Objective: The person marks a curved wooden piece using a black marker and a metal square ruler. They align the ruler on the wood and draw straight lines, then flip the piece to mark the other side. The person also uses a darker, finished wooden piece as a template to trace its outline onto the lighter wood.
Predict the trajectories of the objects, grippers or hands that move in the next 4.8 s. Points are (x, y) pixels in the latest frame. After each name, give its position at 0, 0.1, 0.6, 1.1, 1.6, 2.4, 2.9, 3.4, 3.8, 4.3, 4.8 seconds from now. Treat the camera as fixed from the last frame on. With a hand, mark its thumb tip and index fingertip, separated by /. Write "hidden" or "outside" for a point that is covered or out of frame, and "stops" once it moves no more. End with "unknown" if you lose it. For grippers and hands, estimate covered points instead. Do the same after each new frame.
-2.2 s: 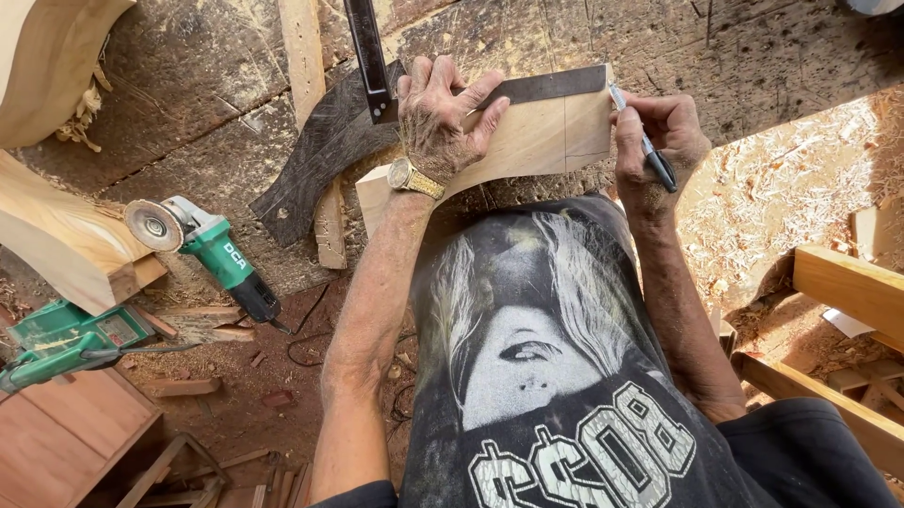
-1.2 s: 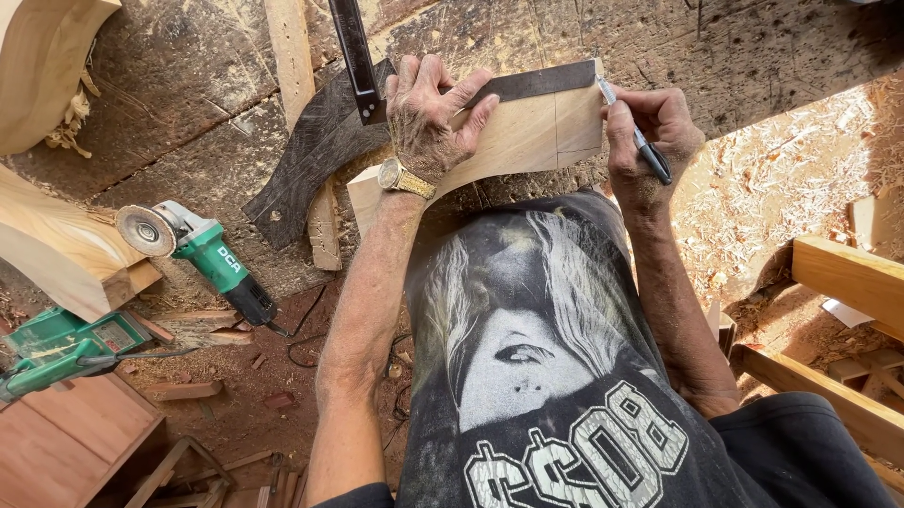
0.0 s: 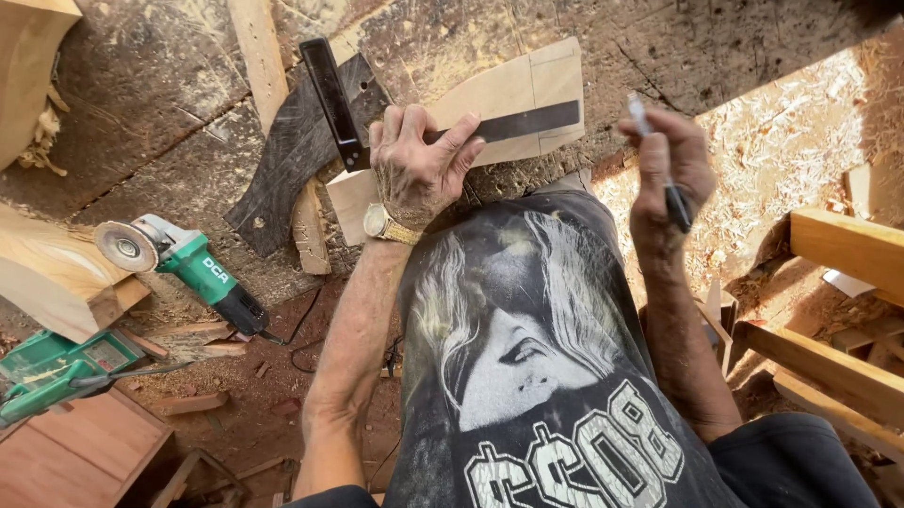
curved light wooden piece: (473, 113) (483, 108) (470, 115) (471, 113) (471, 111) (474, 112) (488, 141) stops
metal square ruler: (441, 137) (447, 136) (444, 138) (445, 136) (445, 133) (443, 135) (461, 138) (571, 136) (567, 127) stops
black marker pen: (658, 162) (645, 170) (626, 172) (622, 174) (622, 172) (620, 172) (672, 218) (617, 181) (613, 173) (612, 167) (612, 164)
left hand: (486, 139)/(476, 113) (489, 147)/(482, 119) (488, 144)/(480, 111) (487, 145)/(481, 112) (488, 143)/(480, 111) (486, 145)/(480, 112) (493, 129)/(463, 110) (582, 23)/(544, 24) (542, 18)/(520, 31) (544, 51)/(500, 2) (541, 45)/(507, 24)
right hand: (665, 135)/(661, 120) (635, 144)/(632, 130) (612, 145)/(615, 137) (606, 150)/(611, 146) (605, 147)/(611, 145) (601, 144)/(604, 143) (660, 172)/(625, 179) (584, 165)/(564, 170) (581, 156)/(576, 140) (579, 152)/(576, 135) (577, 150)/(573, 134)

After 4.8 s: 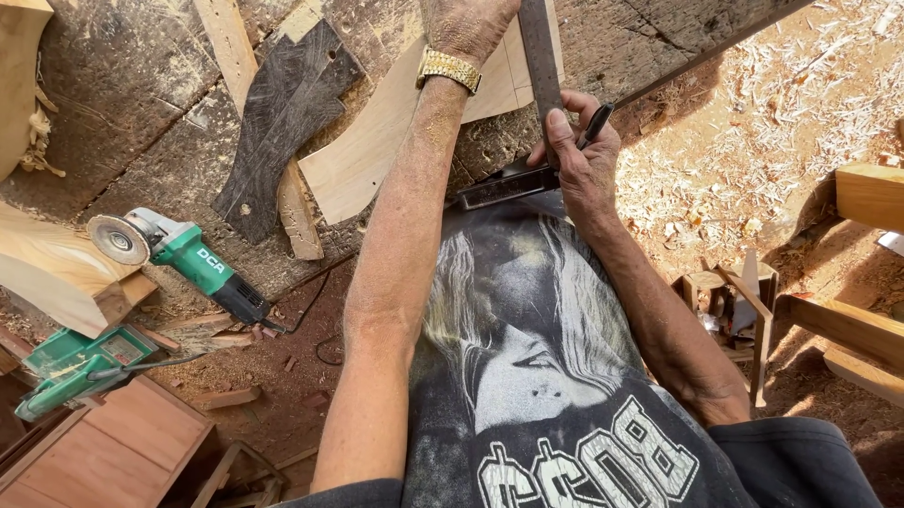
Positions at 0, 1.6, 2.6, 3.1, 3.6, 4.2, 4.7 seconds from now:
curved light wooden piece: (405, 113) (405, 113) (405, 113) (381, 122) (375, 126) (382, 122) (389, 129)
black marker pen: (593, 127) (595, 127) (592, 124) (630, 112) (587, 59) (599, 48) (575, 149)
right hand: (554, 115)/(550, 98) (556, 116)/(552, 99) (556, 112)/(554, 98) (603, 92)/(591, 88) (562, 29)/(571, 24) (566, 21)/(561, 31) (551, 148)/(549, 157)

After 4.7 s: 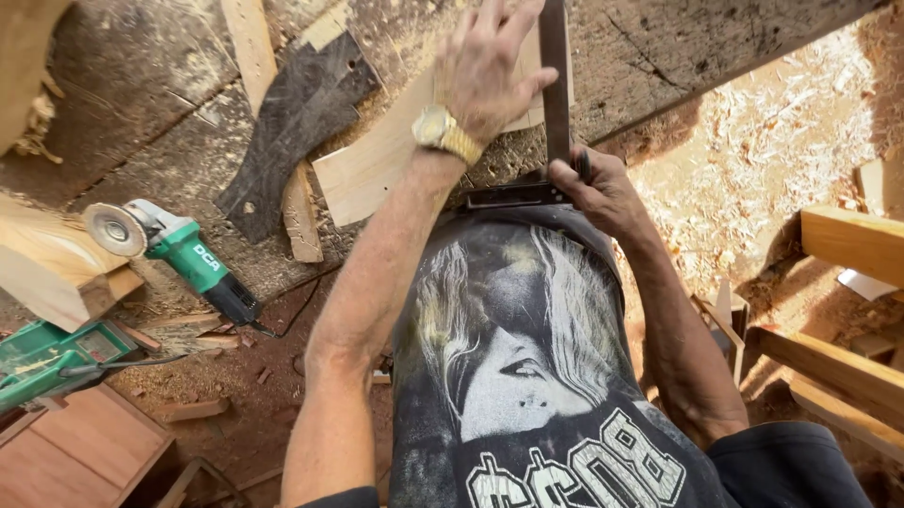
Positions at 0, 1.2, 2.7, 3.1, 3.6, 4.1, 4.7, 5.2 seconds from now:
curved light wooden piece: (407, 130) (433, 110) (410, 73) (411, 60) (411, 61) (411, 61) (415, 70) (420, 81)
metal square ruler: (555, 102) (682, 62) (474, 36) (475, 36) (468, 43) (462, 41) (465, 44) (456, 44)
black marker pen: (582, 165) (704, 129) (557, 96) (554, 91) (544, 91) (539, 87) (542, 94) (561, 110)
left hand: (551, 84)/(527, 8) (462, 160)/(393, 74) (487, 128)/(445, 27) (486, 123)/(446, 26) (485, 125)/(445, 30) (484, 122)/(446, 29) (487, 128)/(465, 47) (479, 127)/(478, 70)
right hand: (560, 162)/(556, 171) (651, 130)/(672, 128) (522, 88)/(537, 91) (526, 83)/(536, 92) (516, 84)/(529, 89) (509, 79)/(526, 89) (511, 84)/(530, 96) (577, 69)/(545, 79)

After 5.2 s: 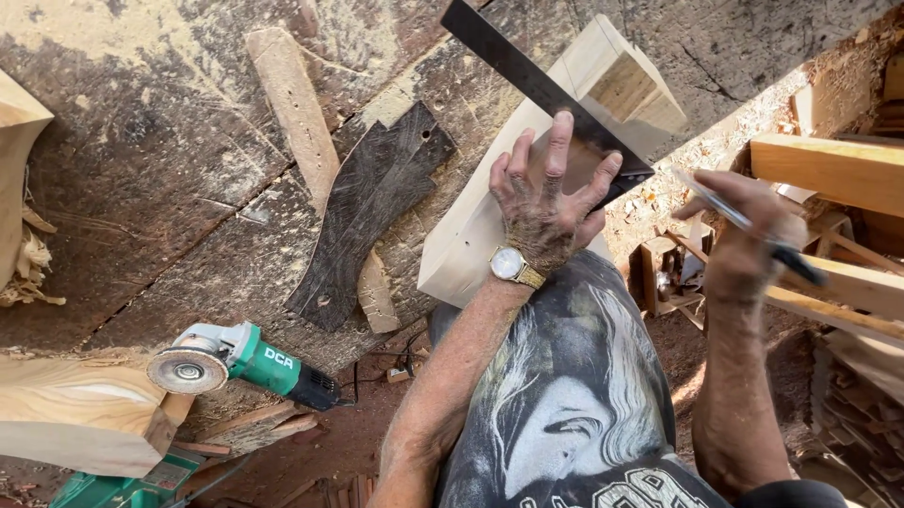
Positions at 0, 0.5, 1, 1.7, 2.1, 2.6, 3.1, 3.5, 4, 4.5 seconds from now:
curved light wooden piece: (537, 162) (540, 159) (540, 157) (525, 160) (527, 159) (543, 166) (552, 171) (552, 171) (569, 188) (572, 167)
metal square ruler: (572, 113) (571, 112) (574, 115) (563, 97) (566, 100) (578, 122) (518, 396) (615, 140) (632, 130) (630, 106)
black marker pen: (749, 226) (707, 215) (748, 231) (662, 160) (668, 151) (862, 208) (827, 390) (659, 202) (676, 188) (695, 160)
left hand: (598, 199)/(617, 156) (605, 201)/(617, 156) (604, 207)/(619, 159) (600, 203)/(617, 155) (603, 203)/(620, 153) (604, 208)/(616, 178) (564, 361)/(554, 345) (609, 156)/(591, 145) (617, 113)/(602, 84) (594, 129)/(596, 91)
right hand: (781, 194)/(708, 176) (687, 176)/(671, 177) (712, 176)/(706, 175) (625, 128)/(629, 128) (622, 120)/(626, 122) outside/(843, 177) (857, 341)/(830, 285) (636, 193)/(670, 178) (680, 166)/(677, 180) (672, 169)/(678, 166)

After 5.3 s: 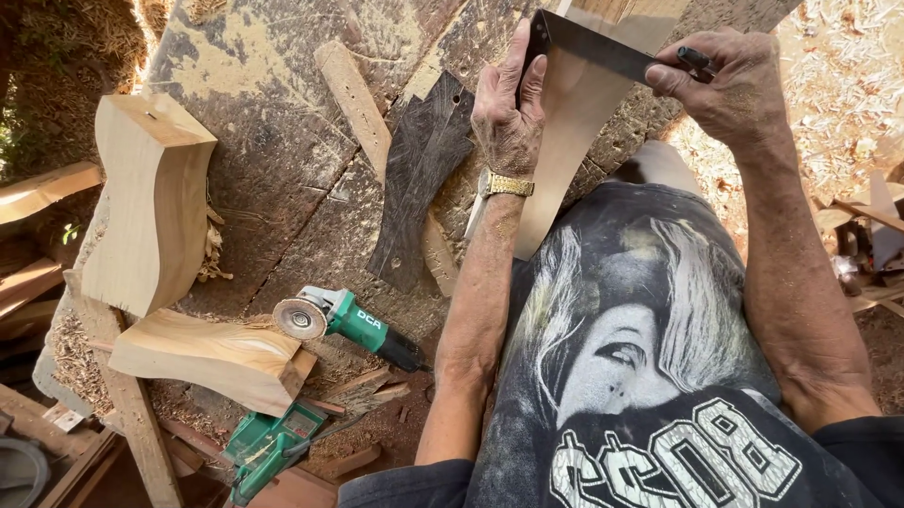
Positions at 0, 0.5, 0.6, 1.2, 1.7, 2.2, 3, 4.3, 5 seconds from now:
curved light wooden piece: (572, 113) (574, 111) (575, 114) (559, 96) (560, 101) (563, 106) (552, 93) (564, 108) (570, 118)
metal square ruler: (579, 41) (582, 41) (584, 44) (576, 44) (577, 51) (581, 60) (548, 41) outside outside
black marker pen: (696, 62) (695, 64) (698, 65) (693, 60) (692, 63) (703, 53) (627, 54) (765, 73) (896, 111)
left hand: (542, 60)/(523, 26) (541, 61)/(527, 27) (552, 63)/(527, 30) (612, 71)/(517, 31) (609, 70)/(517, 33) (614, 79)/(516, 38) (601, 76)/(505, 28) (612, 165)/(537, 107) (569, 216)/(526, 134)
right hand: (656, 75)/(660, 73) (654, 78)/(661, 74) (655, 76)/(659, 73) (650, 78)/(656, 74) (649, 78)/(654, 76) (673, 66)/(680, 71) (594, 38)/(591, 34) (706, 49)/(734, 45) (842, 93)/(856, 89)

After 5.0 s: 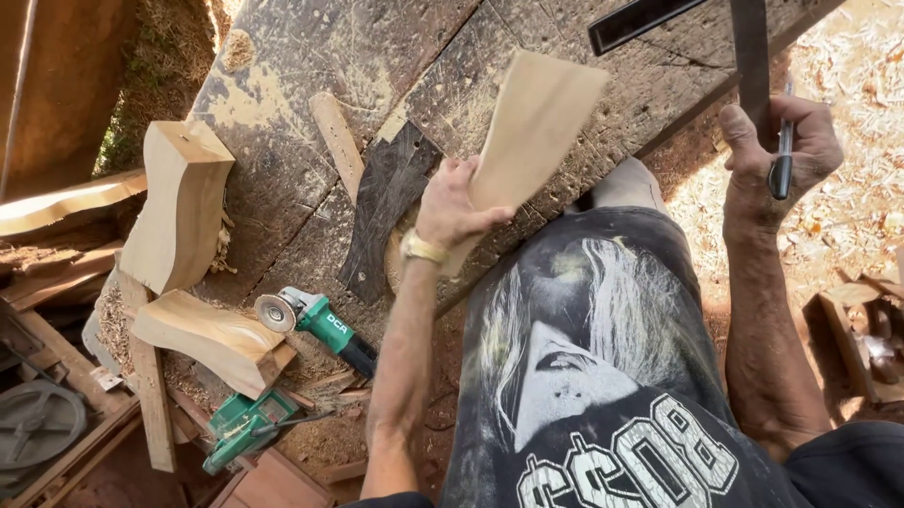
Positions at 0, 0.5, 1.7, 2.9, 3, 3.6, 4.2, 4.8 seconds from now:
curved light wooden piece: (525, 148) (531, 168) (538, 160) (566, 146) (566, 145) (567, 141) (513, 180) (487, 168)
metal square ruler: (749, 35) (786, 82) (540, 112) (558, 110) (557, 111) (551, 112) (520, 137) (505, 114)
black marker pen: (784, 141) (806, 178) (631, 157) (625, 153) (623, 154) (614, 154) (629, 118) (579, 105)
left hand: (513, 232)/(483, 160) (504, 206)/(485, 159) (582, 195)/(578, 163) (594, 188)/(592, 107) (597, 186)/(591, 106) (591, 175)/(587, 113) (580, 198)/(559, 159) (569, 162)/(554, 145)
right hand: (732, 125)/(750, 122) (767, 144)/(776, 152) (594, 178)/(592, 169) (592, 160)/(590, 171) (591, 160)/(589, 172) (584, 165)/(583, 175) (596, 134)/(619, 124) (551, 108)/(543, 100)

